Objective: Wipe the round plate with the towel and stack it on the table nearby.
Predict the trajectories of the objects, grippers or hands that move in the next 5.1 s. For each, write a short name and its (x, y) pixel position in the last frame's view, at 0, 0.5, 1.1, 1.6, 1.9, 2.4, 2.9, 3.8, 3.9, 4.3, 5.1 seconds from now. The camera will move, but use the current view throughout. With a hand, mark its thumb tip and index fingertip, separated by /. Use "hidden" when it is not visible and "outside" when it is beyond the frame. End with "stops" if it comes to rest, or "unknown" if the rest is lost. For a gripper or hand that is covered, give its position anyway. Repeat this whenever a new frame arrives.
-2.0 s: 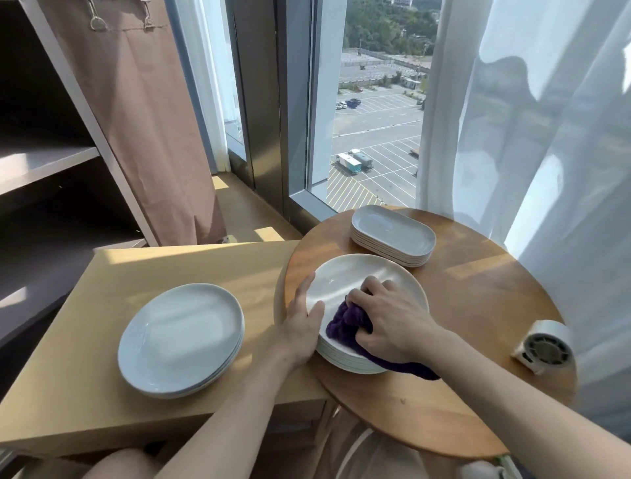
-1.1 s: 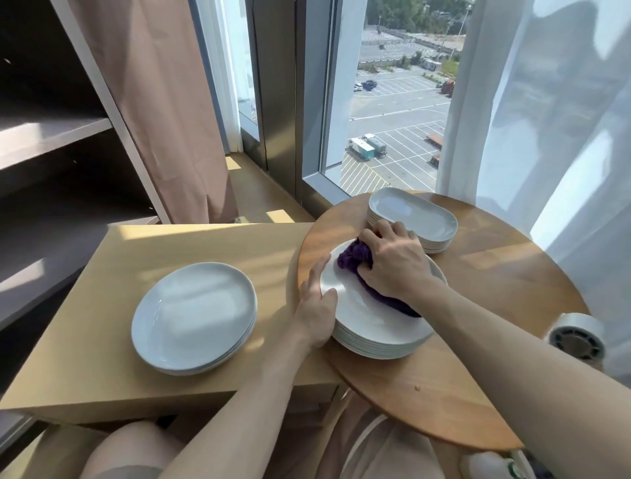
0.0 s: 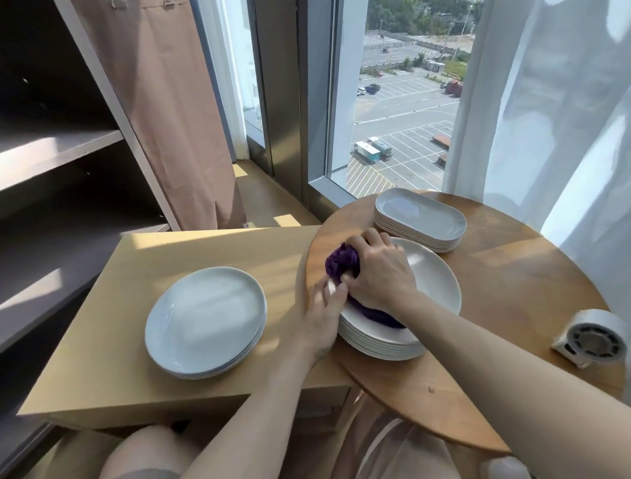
purple towel: (353, 278) (400, 282) (383, 325) (395, 314) (436, 289) (458, 280) (497, 268) (479, 274) (478, 274) (485, 275) (435, 315)
round white plate: (394, 288) (394, 288) (394, 288) (394, 288) (394, 288) (392, 287) (418, 267) (368, 278) (370, 278) (375, 282) (377, 283)
left hand: (344, 282)/(345, 269) (340, 296)/(337, 255) (343, 295)/(339, 256) (367, 339)/(365, 301) (385, 339)/(383, 325) (387, 329)/(380, 324) (404, 272)/(397, 290) (325, 255)/(333, 246) (326, 267)/(320, 246) (362, 269)/(325, 254) (401, 302)/(343, 245)
right hand: (343, 273)/(351, 251) (389, 271)/(401, 253) (358, 319)/(382, 281) (387, 306)/(394, 270) (431, 284)/(444, 249) (458, 275)/(482, 242) (506, 264)/(536, 245) (488, 266)/(506, 252) (485, 266)/(504, 251) (491, 268)/(506, 256) (427, 304)/(439, 276)

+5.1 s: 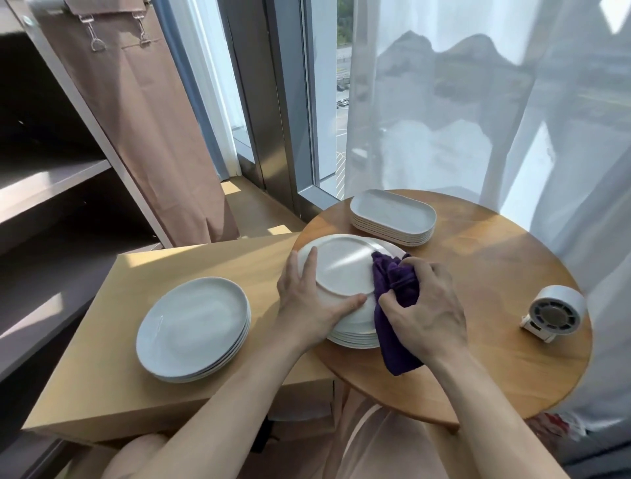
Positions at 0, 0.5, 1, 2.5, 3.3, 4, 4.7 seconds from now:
purple towel: (394, 301) (321, 310) (307, 301) (395, 268) (336, 265) (387, 273) (304, 299)
left hand: (364, 293)/(312, 245) (313, 267)/(307, 246) (280, 265)/(302, 261) (324, 278)/(283, 259) (319, 281)/(310, 270) (321, 277)/(305, 263) (255, 261)/(302, 259)
right hand: (385, 292)/(397, 265) (307, 326)/(313, 284) (291, 307)/(296, 269) (387, 251)/(403, 240) (314, 252)/(322, 223) (386, 262)/(397, 241) (278, 277)/(281, 257)

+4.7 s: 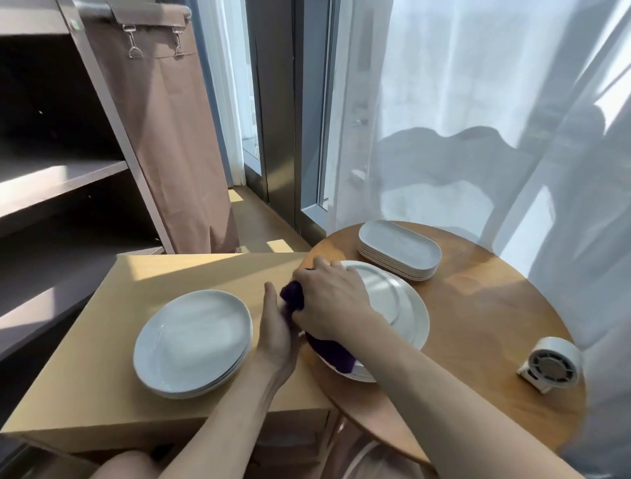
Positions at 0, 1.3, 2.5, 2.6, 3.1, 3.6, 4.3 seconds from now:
purple towel: (315, 326) (402, 320) (348, 271) (363, 273) (397, 318) (336, 334) (377, 332)
round white plate: (359, 306) (358, 308) (357, 314) (359, 313) (357, 309) (360, 311) (349, 292)
left hand: (270, 282)/(314, 284) (322, 317)/(321, 291) (324, 317)/(328, 293) (322, 317)/(326, 294) (321, 314)/(319, 289) (326, 310)/(324, 295) (327, 298)/(319, 270)
right hand: (292, 301)/(296, 281) (403, 313)/(406, 296) (337, 250)/(346, 244) (352, 253)/(360, 242) (393, 305)/(406, 284) (322, 359)/(337, 317) (371, 337)/(383, 302)

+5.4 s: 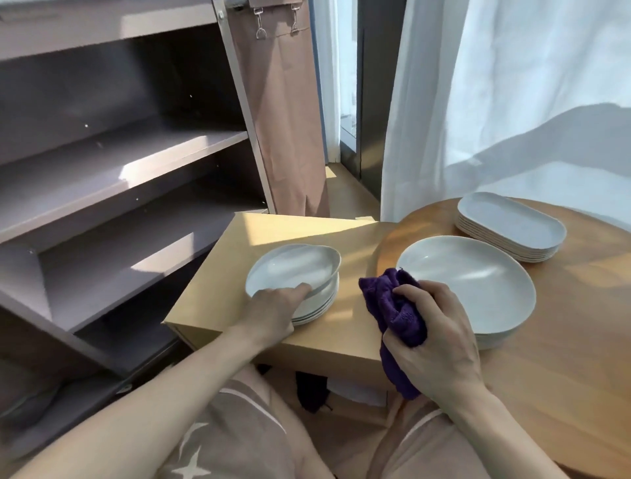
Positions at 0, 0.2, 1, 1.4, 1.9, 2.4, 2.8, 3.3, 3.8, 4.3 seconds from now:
purple towel: (395, 318) (399, 315) (493, 299) (461, 310) (433, 280) (491, 304) (457, 319) (425, 280) (475, 284) (455, 320)
left hand: (280, 311)/(305, 292) (279, 314)/(305, 301) (415, 292)/(402, 251) (432, 302)/(405, 255) (435, 311)/(407, 256) (437, 311)/(405, 255) (432, 310)/(396, 251) (412, 291)/(404, 253) (415, 290)/(400, 257) (410, 291)/(401, 260)
right hand: (390, 330)/(396, 291) (393, 328)/(399, 290) (486, 286)/(504, 260) (449, 301)/(462, 272) (422, 270)/(422, 244) (473, 289)/(478, 273) (437, 301)/(435, 291) (419, 266)/(425, 246) (465, 272)/(474, 251) (438, 300)/(430, 296)

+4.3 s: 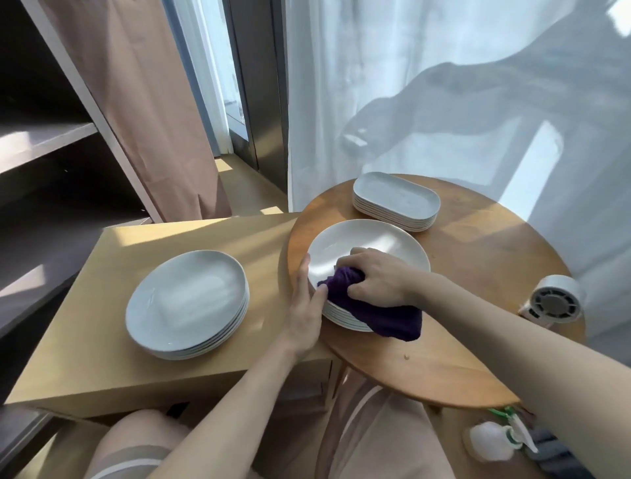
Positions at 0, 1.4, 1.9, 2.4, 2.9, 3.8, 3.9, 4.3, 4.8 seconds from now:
purple towel: (369, 304) (379, 303) (332, 271) (379, 261) (397, 300) (357, 254) (368, 257) (376, 290) (368, 284)
right hand: (350, 288)/(343, 286) (368, 290)/(350, 265) (325, 262)/(319, 241) (366, 248)/(370, 231) (381, 290)/(369, 283) (350, 244)/(352, 225) (360, 246)/(364, 228) (368, 277)/(371, 263) (356, 278)/(365, 258)

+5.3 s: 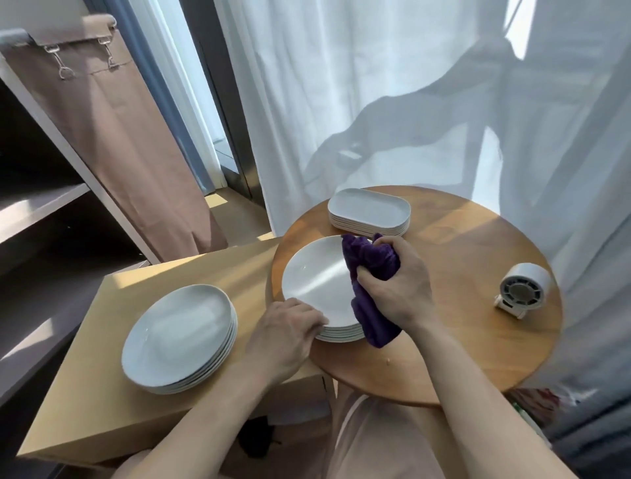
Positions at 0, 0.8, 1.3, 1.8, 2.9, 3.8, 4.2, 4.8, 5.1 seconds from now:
purple towel: (371, 281) (377, 273) (408, 247) (395, 256) (309, 302) (368, 252) (330, 239) (300, 256) (347, 242)
round white plate: (337, 281) (329, 275) (345, 254) (332, 255) (328, 282) stops
left hand: (321, 320)/(327, 318) (301, 311)/(315, 310) (311, 253)/(319, 257) (284, 228)/(294, 228) (299, 281)/(287, 272) (303, 282)/(274, 265) (306, 287)/(280, 273) (308, 282)/(279, 275) (311, 282)/(277, 266)
right hand: (359, 270)/(370, 249) (367, 265)/(379, 243) (405, 237)/(428, 226) (389, 244)/(411, 231) (302, 309)/(312, 275) (367, 237)/(369, 234) (315, 231)/(322, 229) (283, 239)/(284, 229) (335, 224)/(341, 224)

